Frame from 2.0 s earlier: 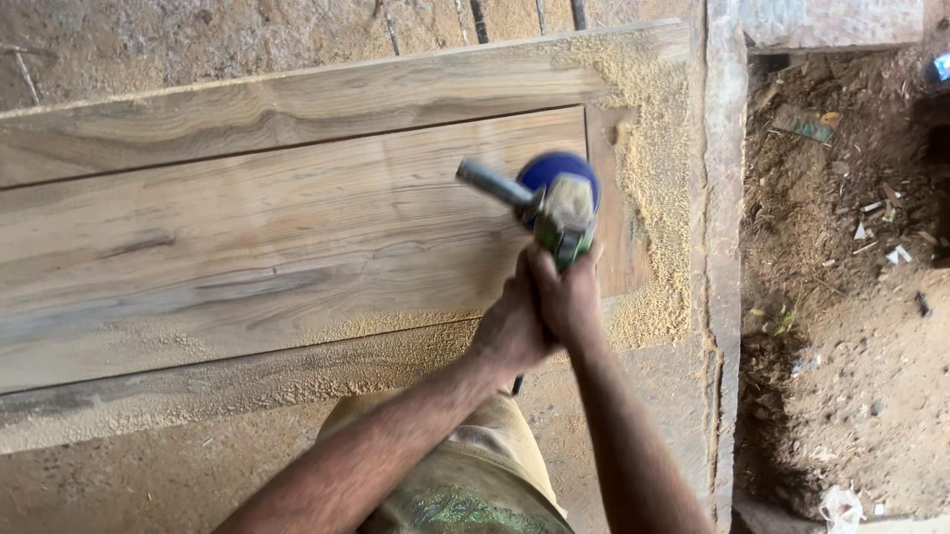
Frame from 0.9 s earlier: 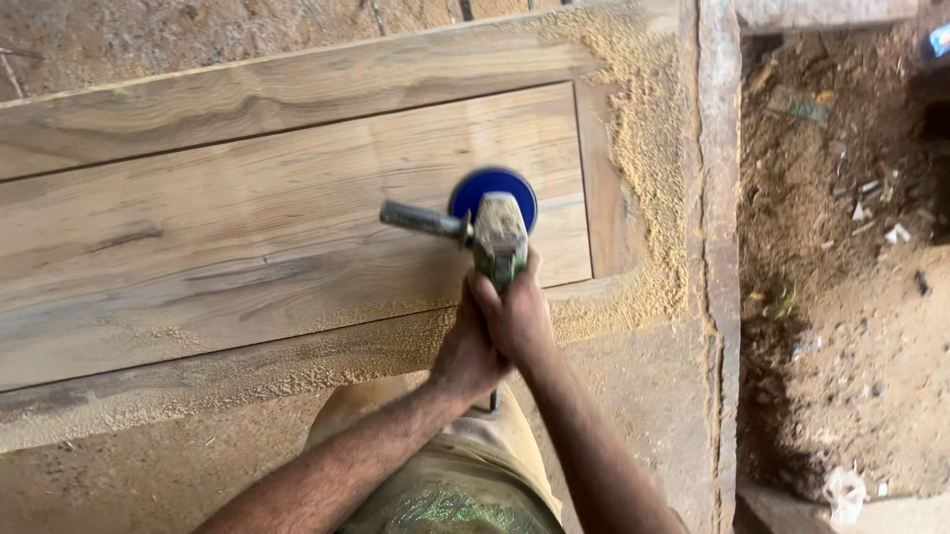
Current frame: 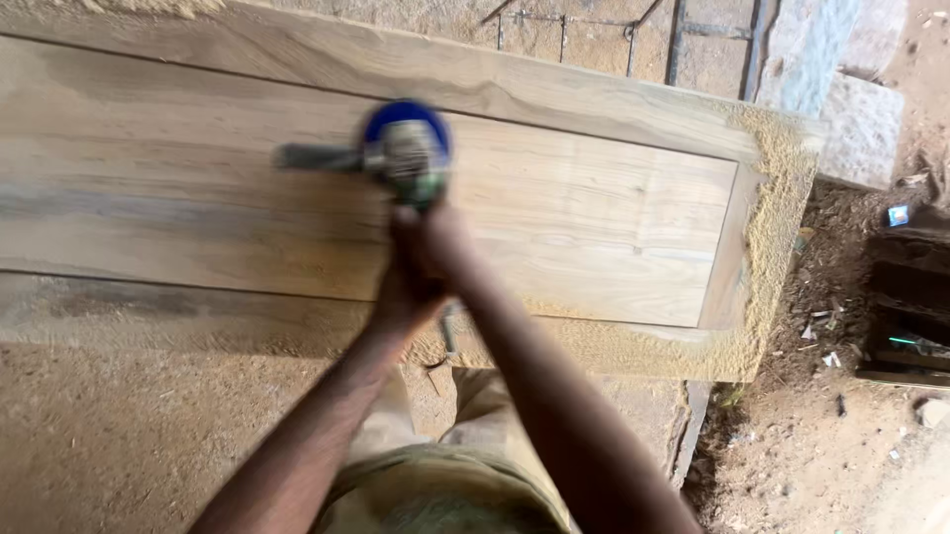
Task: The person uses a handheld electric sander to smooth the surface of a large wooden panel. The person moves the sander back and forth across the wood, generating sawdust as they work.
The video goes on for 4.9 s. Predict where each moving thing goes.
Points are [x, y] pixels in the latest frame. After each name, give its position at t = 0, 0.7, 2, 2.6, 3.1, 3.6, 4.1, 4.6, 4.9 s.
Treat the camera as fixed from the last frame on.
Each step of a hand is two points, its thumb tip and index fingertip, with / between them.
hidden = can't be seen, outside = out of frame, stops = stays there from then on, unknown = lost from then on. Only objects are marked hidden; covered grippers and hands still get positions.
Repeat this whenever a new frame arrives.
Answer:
electric sander with blue disc: [408, 156] [437, 146] [491, 267] [645, 305] [602, 190] [586, 296] [615, 204] [556, 286] [601, 243]
left hand: [463, 265]/[435, 211] [492, 259]/[437, 195] [547, 369]/[517, 317] [621, 406]/[608, 336] [575, 294]/[581, 237] [548, 383]/[556, 326] [569, 308]/[580, 246] [531, 380]/[541, 322] [573, 351]/[582, 287]
right hand: [375, 218]/[417, 184] [418, 202]/[465, 180] [487, 318]/[529, 281] [611, 326]/[642, 329] [566, 219]/[602, 225] [550, 313]/[589, 324] [575, 231]/[614, 237] [527, 314]/[563, 312] [559, 270]/[595, 271]

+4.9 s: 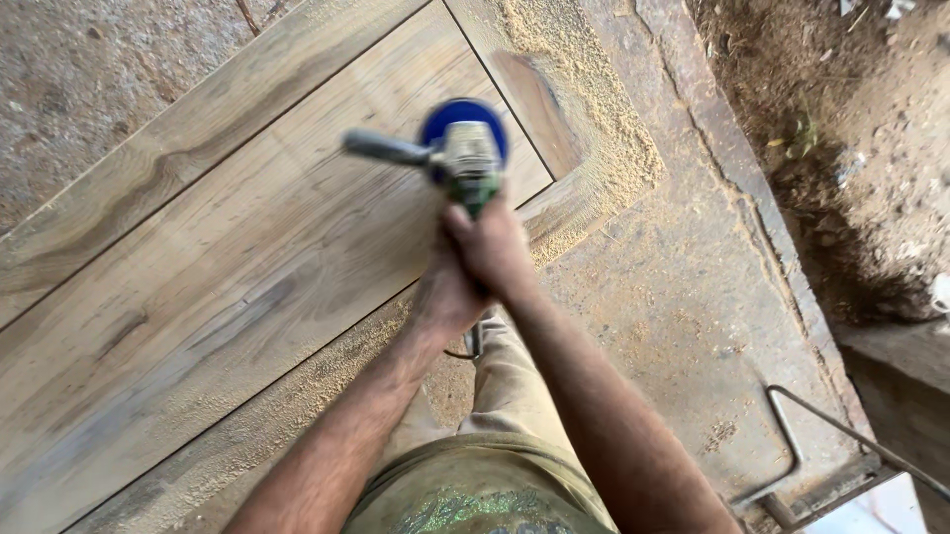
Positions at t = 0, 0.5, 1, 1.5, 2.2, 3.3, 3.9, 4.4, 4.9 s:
electric sander with blue disc: [469, 154] [490, 210] [578, 172] [467, 260] [180, 404] [568, 174] [538, 168] [425, 177] [506, 147]
left hand: [513, 269]/[478, 207] [528, 310]/[487, 256] [608, 278]/[542, 219] [521, 355]/[450, 310] [282, 418]/[219, 416] [606, 279]/[536, 226] [576, 278]/[518, 227] [508, 250]/[457, 217] [569, 250]/[492, 201]
right hand: [453, 206]/[497, 179] [473, 255]/[524, 226] [566, 210]/[606, 196] [460, 308]/[498, 270] [207, 445]/[234, 375] [553, 212]/[589, 180] [522, 211]/[559, 190] [439, 229]/[467, 184] [498, 183]/[533, 148]

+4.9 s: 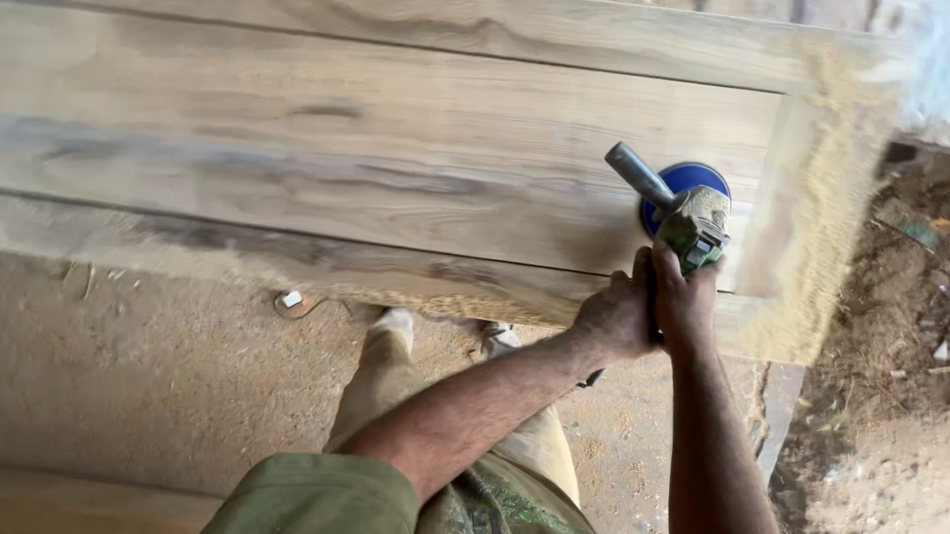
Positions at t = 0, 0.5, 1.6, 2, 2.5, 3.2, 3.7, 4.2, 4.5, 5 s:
electric sander with blue disc: [693, 221] [424, 156] [629, 196] [791, 238] [503, 207] [265, 198] [513, 238] [772, 255] [697, 227] [300, 161]
left hand: [685, 336]/[647, 252] [455, 274]/[406, 207] [635, 295]/[595, 251] [747, 345]/[719, 254] [499, 314]/[470, 258] [321, 301]/[265, 241] [520, 346]/[488, 275] [739, 374]/[720, 266] [674, 348]/[641, 253] [330, 284]/[291, 208]
right hand: [662, 242]/[700, 236] [414, 210]/[445, 188] [605, 232]/[650, 220] [757, 251]/[751, 246] [480, 247]/[509, 233] [256, 248]/[320, 224] [487, 274]/[534, 262] [745, 272]/[748, 269] [667, 252]/[704, 246] [303, 234]/[327, 200]

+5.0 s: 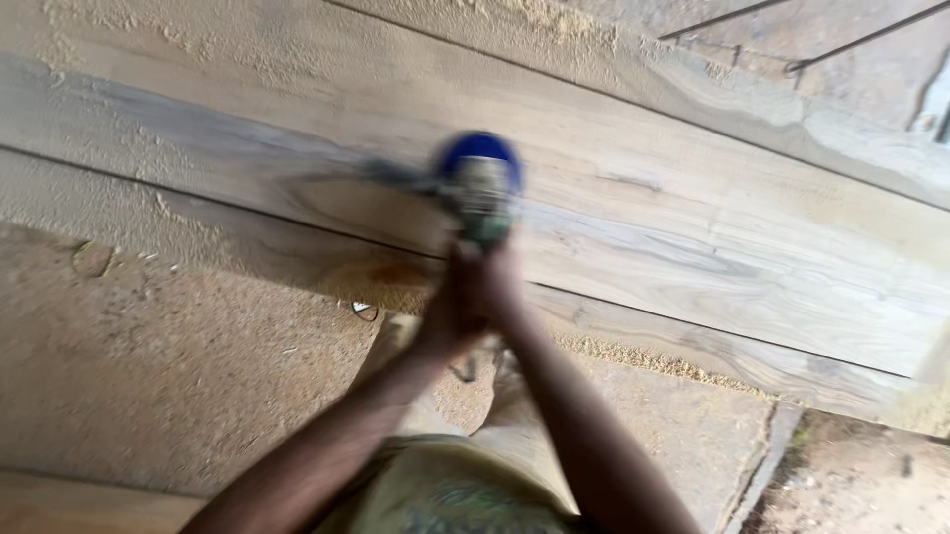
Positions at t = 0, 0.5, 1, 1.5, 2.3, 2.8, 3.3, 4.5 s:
electric sander with blue disc: [481, 187] [471, 185] [782, 255] [686, 246] [382, 204] [691, 285] [665, 256] [558, 246]
left hand: [523, 311]/[481, 233] [530, 297]/[482, 238] [774, 360]/[741, 291] [685, 356]/[641, 288] [439, 300]/[394, 245] [674, 383]/[639, 324] [651, 355]/[616, 289] [550, 346]/[529, 303]
right hand: [450, 251]/[473, 222] [454, 235]/[502, 204] [782, 298]/[795, 288] [655, 277]/[682, 256] [371, 250]/[422, 223] [657, 310]/[674, 301] [637, 283]/[659, 270] [523, 281]/[570, 271]

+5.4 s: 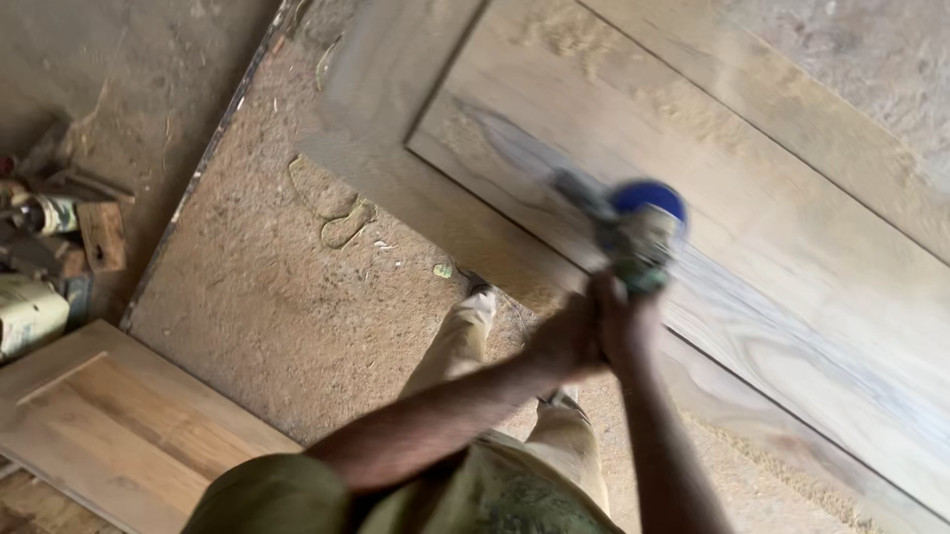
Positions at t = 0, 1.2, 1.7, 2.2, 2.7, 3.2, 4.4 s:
electric sander with blue disc: [643, 237] [526, 136] [537, 139] [548, 108] [507, 92] [676, 132] [592, 156]
left hand: [638, 347]/[611, 277] [573, 235]/[517, 182] [594, 217]/[522, 179] [624, 206]/[566, 167] [556, 191]/[500, 142] [662, 250]/[623, 180] [614, 260]/[571, 209]
right hand: [604, 274]/[648, 267] [510, 187]/[562, 160] [550, 206]/[604, 170] [601, 198]/[657, 167] [489, 144]/[538, 114] [640, 169]/[694, 171] [567, 200]/[616, 179]

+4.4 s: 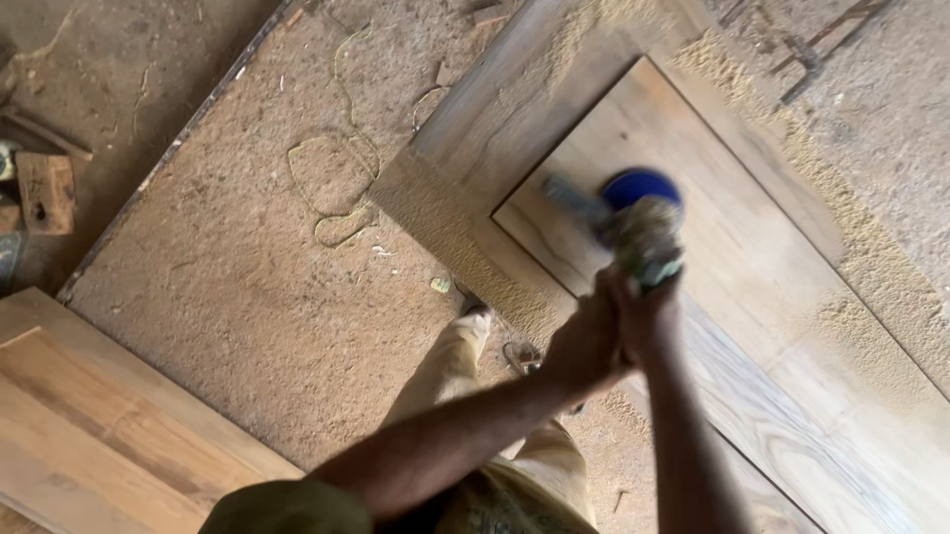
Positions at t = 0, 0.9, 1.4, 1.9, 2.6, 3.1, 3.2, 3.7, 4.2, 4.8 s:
electric sander with blue disc: [644, 233] [610, 314] [762, 461] [622, 322] [733, 444] [662, 279] [614, 219] [669, 255] [856, 458] [872, 482]
left hand: [653, 342]/[614, 279] [609, 424]/[585, 347] [710, 512]/[709, 453] [594, 418]/[582, 359] [677, 507]/[680, 437] [638, 393]/[632, 313] [590, 340]/[592, 264] [657, 377]/[642, 309] outside/[794, 455] outside/[821, 482]
right hand: [612, 270]/[655, 253] [571, 346]/[623, 337] [731, 464]/[738, 459] [576, 354]/[611, 349] [698, 453]/[704, 442] [606, 301]/[624, 299] [557, 236]/[582, 234] [619, 282]/[649, 284] [829, 461]/[820, 449] [834, 479]/[836, 470]

